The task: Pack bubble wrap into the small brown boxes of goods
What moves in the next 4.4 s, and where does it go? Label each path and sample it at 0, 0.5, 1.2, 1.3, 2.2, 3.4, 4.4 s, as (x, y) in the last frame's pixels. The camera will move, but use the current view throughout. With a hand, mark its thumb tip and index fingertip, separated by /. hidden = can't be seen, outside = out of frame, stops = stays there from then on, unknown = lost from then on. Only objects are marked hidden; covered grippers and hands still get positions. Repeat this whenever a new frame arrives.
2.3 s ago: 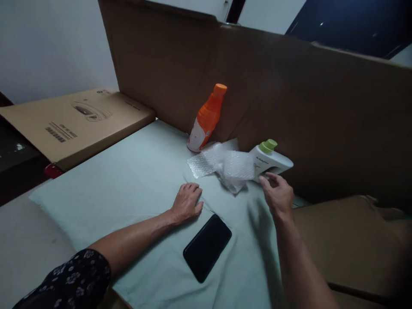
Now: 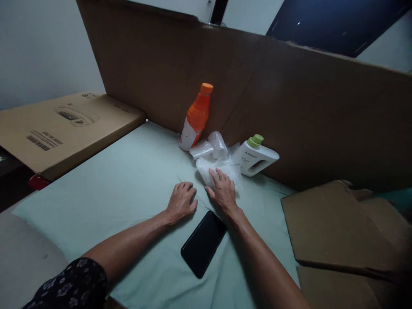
black smartphone: (203, 243) (203, 243) (203, 243) (203, 243) (202, 253) (199, 263) (196, 258)
left hand: (196, 200)/(196, 194) (194, 200)/(196, 194) (193, 198)/(194, 190) (193, 201)/(194, 194) (197, 234)/(190, 236) (195, 241)/(193, 251) (194, 237)/(189, 242)
right hand: (208, 185)/(208, 170) (221, 183)/(214, 168) outside/(259, 289) outside (215, 263)/(212, 246) (213, 275)/(210, 247) (212, 278)/(212, 253)

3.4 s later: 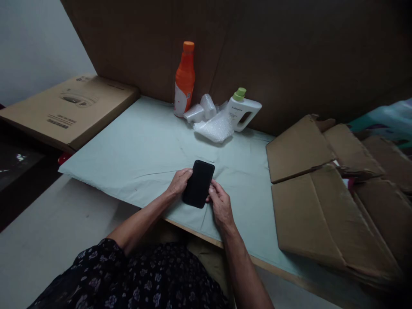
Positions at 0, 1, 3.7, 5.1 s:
black smartphone: (199, 184) (197, 182) (171, 121) (169, 125)
left hand: (195, 170)/(194, 178) (194, 169)/(191, 174) (174, 130)/(164, 113) (172, 206)/(169, 171)
right hand: (209, 187)/(207, 178) (208, 190)/(209, 181) (210, 192)/(205, 191) (299, 234)/(291, 215)

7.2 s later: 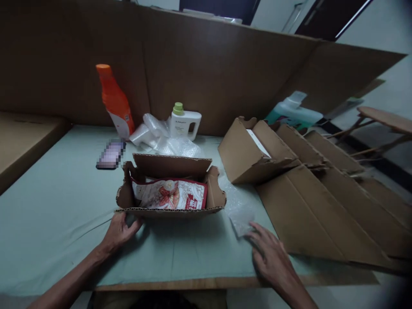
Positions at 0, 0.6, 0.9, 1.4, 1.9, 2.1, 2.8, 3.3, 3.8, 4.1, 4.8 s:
small brown box with red-and-white pouch: hidden (147, 186) (144, 185) (152, 180) (174, 167) (174, 167) (174, 167) (175, 161) (175, 158) stops
square bubble wrap sheet: (183, 149) (183, 149) (187, 151) (230, 162) (215, 225) (173, 249) (156, 241) (156, 240) (154, 237) (153, 241) (168, 225)
long bubble wrap strip: (237, 208) (234, 208) (234, 208) (234, 208) (234, 208) (234, 208) (240, 203) (243, 214) stops
right hand: (256, 246)/(246, 237) (191, 210)/(183, 189) (199, 158)/(205, 151) (233, 179)/(236, 176) (212, 237)/(203, 233) (161, 274)/(149, 256) (233, 210)/(232, 204) (192, 183)/(196, 175) (203, 241)/(189, 232) (185, 244)/(176, 242) (193, 228)/(196, 216)

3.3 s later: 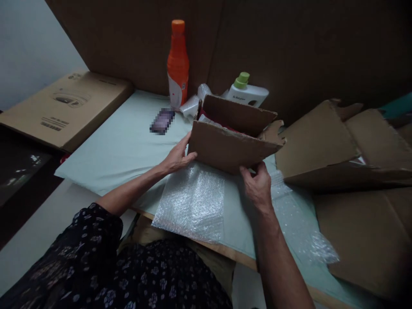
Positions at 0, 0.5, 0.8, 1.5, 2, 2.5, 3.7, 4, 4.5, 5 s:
square bubble wrap sheet: (192, 203) (191, 200) (190, 202) (204, 196) (201, 195) (219, 198) (188, 198) (189, 196) (187, 197) (190, 190)
left hand: (195, 155)/(195, 132) (164, 195)/(168, 182) (164, 211)/(169, 196) (175, 190)/(176, 189) (176, 190)/(174, 184) (188, 181)/(188, 178) (177, 215)/(181, 213) (179, 209)/(182, 202) (181, 211)/(188, 197) (173, 196)/(170, 181)
right hand: (238, 166)/(243, 161) (234, 223)/(221, 209) (217, 217)/(207, 212) (226, 208)/(231, 199) (223, 195)/(229, 191) (236, 215)/(242, 205) (196, 216)/(192, 209) (194, 228)/(190, 219) (196, 213)/(191, 205) (197, 199)/(194, 193)

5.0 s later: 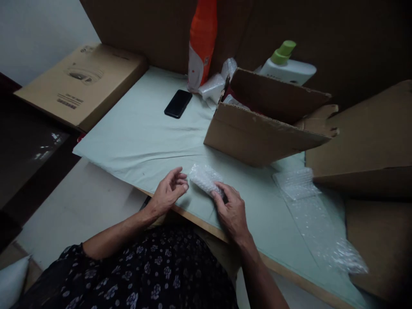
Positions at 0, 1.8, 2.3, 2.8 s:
small brown box with red-and-white pouch: (265, 118) (274, 119) (268, 119) (267, 130)
left hand: (188, 184)/(184, 169) (246, 124)/(250, 126) (221, 136)/(210, 98) (225, 143)/(219, 121)
right hand: (213, 190)/(210, 183) (253, 136)/(258, 141) (306, 160)/(324, 145) (264, 157)/(269, 150)

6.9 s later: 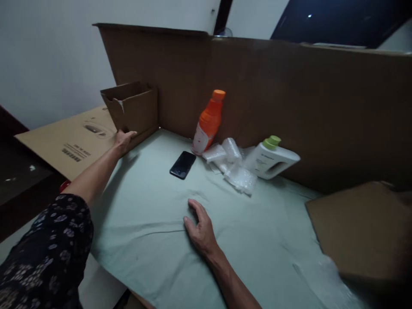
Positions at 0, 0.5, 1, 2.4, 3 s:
small brown box with red-and-white pouch: (136, 113) (145, 121) stops
small brown box with white carton: (360, 232) (360, 232) (368, 230) (258, 214) (268, 219)
right hand: (186, 216)/(186, 200) (304, 294)/(295, 272) (406, 253)/(404, 258) (314, 286)/(303, 253) outside

